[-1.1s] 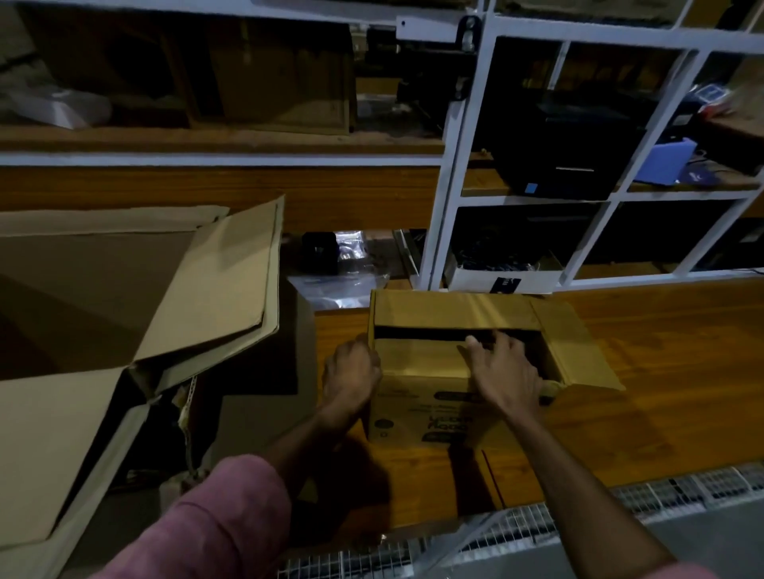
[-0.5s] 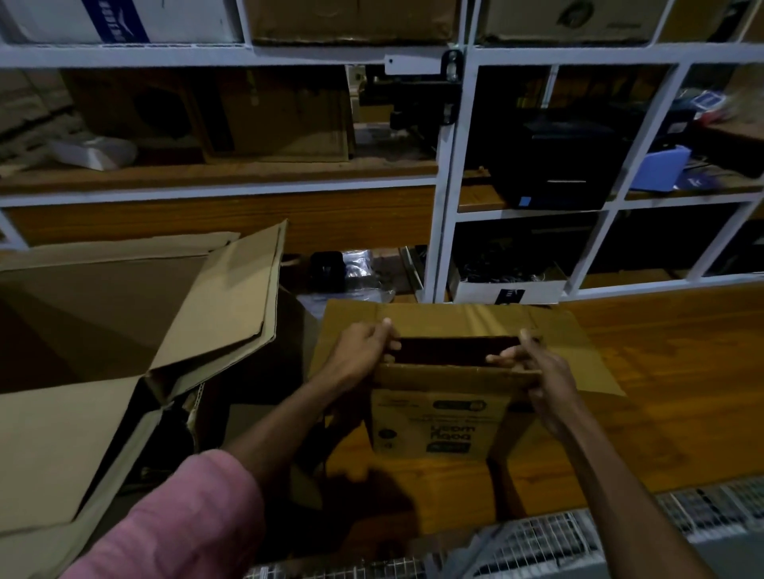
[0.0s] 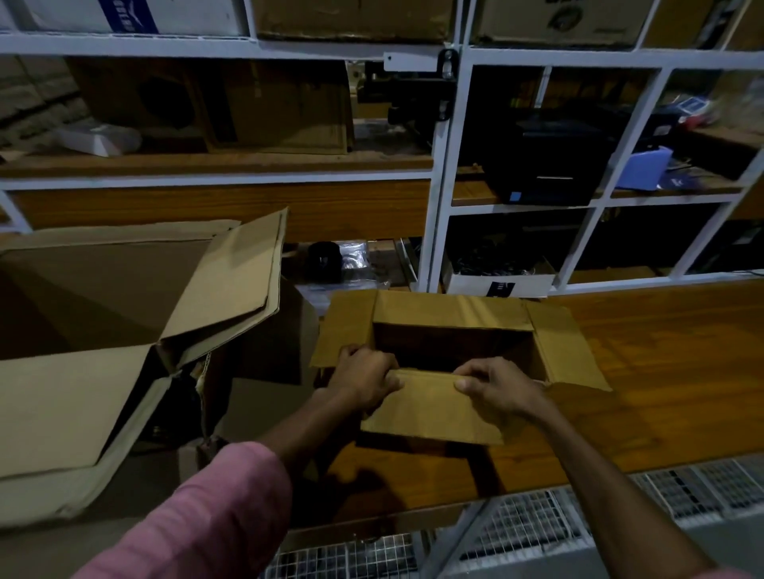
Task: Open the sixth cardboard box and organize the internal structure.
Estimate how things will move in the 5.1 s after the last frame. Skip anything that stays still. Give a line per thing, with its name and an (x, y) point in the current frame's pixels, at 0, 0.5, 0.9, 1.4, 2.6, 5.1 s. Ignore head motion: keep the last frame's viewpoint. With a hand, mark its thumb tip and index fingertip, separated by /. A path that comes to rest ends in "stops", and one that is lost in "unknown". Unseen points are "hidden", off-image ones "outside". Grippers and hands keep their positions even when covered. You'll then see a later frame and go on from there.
small yellow-brown cardboard box: (451, 368) (453, 377) (449, 365) (451, 360) (437, 354) outside
left hand: (403, 374)/(396, 370) (410, 368)/(393, 386) (400, 348)/(395, 330) (400, 343)/(377, 309) (416, 428)/(382, 368) outside
right hand: (456, 382)/(452, 375) (460, 373)/(468, 394) (436, 356)/(438, 322) (422, 311)/(428, 288) (492, 384)/(517, 362) outside

